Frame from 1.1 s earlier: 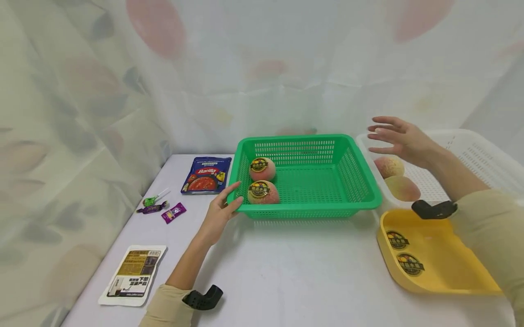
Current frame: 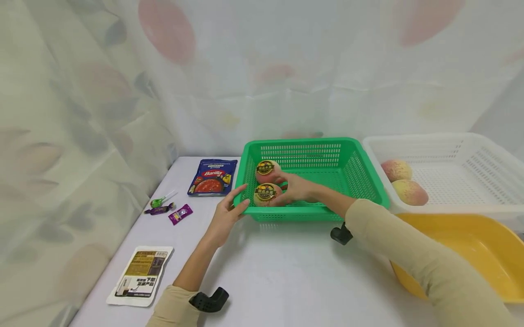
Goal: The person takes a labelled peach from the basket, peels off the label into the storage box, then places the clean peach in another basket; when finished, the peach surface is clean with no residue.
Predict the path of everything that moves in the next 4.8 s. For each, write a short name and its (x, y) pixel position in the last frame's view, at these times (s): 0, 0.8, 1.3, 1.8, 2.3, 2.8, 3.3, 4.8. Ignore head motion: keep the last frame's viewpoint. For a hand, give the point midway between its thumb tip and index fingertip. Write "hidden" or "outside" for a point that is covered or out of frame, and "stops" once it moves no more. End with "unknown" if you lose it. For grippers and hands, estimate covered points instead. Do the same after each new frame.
yellow-pink peach: (268, 196) (268, 191) (279, 184) (304, 247) (312, 260) (313, 260) stops
black and gold fruit label: (265, 193) (266, 186) (281, 175) (303, 241) (310, 255) (312, 254) (312, 254) (316, 251)
left hand: (240, 193) (241, 193) (240, 192) (241, 192) (240, 192) (219, 177) (290, 229) (306, 254)
right hand: (263, 191) (262, 190) (276, 182) (300, 243) (308, 258) (308, 257) (308, 257) (316, 247)

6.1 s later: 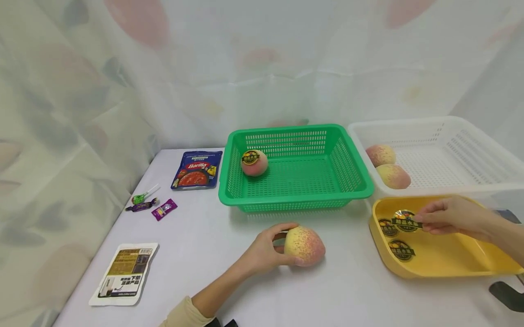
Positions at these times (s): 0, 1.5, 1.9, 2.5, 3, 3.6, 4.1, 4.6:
yellow-pink peach: (305, 247) (305, 247) (305, 247) (305, 247) (303, 248) (304, 249) (304, 249) (328, 220)
black and gold fruit label: (406, 221) (416, 228) stops
right hand: (412, 222) (414, 218) (383, 213) (305, 234) (297, 238) (297, 241) (297, 241) (328, 211)

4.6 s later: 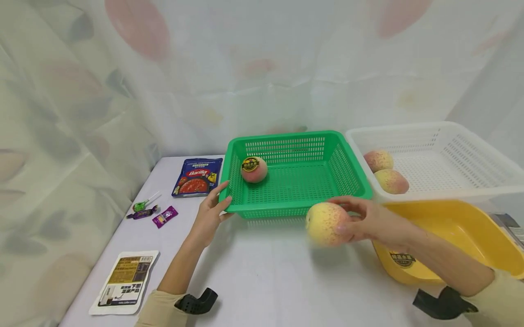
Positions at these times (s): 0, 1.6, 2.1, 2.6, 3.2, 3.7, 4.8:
yellow-pink peach: (327, 224) hidden hidden (406, 160) (408, 161) (409, 162) hidden

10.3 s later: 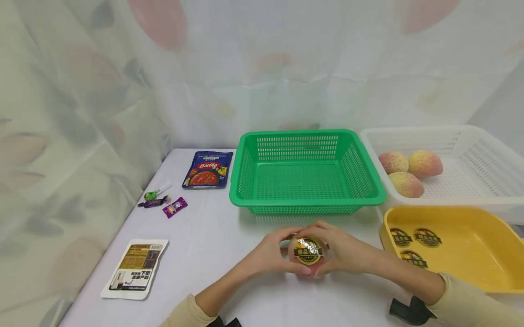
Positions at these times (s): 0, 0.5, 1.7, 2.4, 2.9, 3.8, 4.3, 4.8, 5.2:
black and gold fruit label: (307, 251) (306, 248) (305, 248) (306, 249) (362, 213) (445, 259) stops
right hand: (299, 258) (312, 232) (311, 245) (310, 244) (369, 214) (450, 258) (449, 261) unknown

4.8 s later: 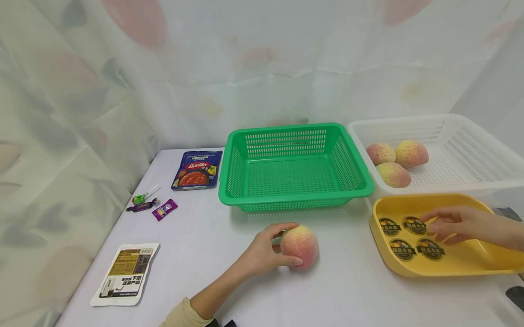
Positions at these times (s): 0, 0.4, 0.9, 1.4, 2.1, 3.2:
pink peach: (300, 248) (300, 249) (300, 249) (300, 249) (300, 249) (392, 158)
left hand: (294, 243) (294, 245) (295, 245) (276, 221) (217, 182) (222, 183)

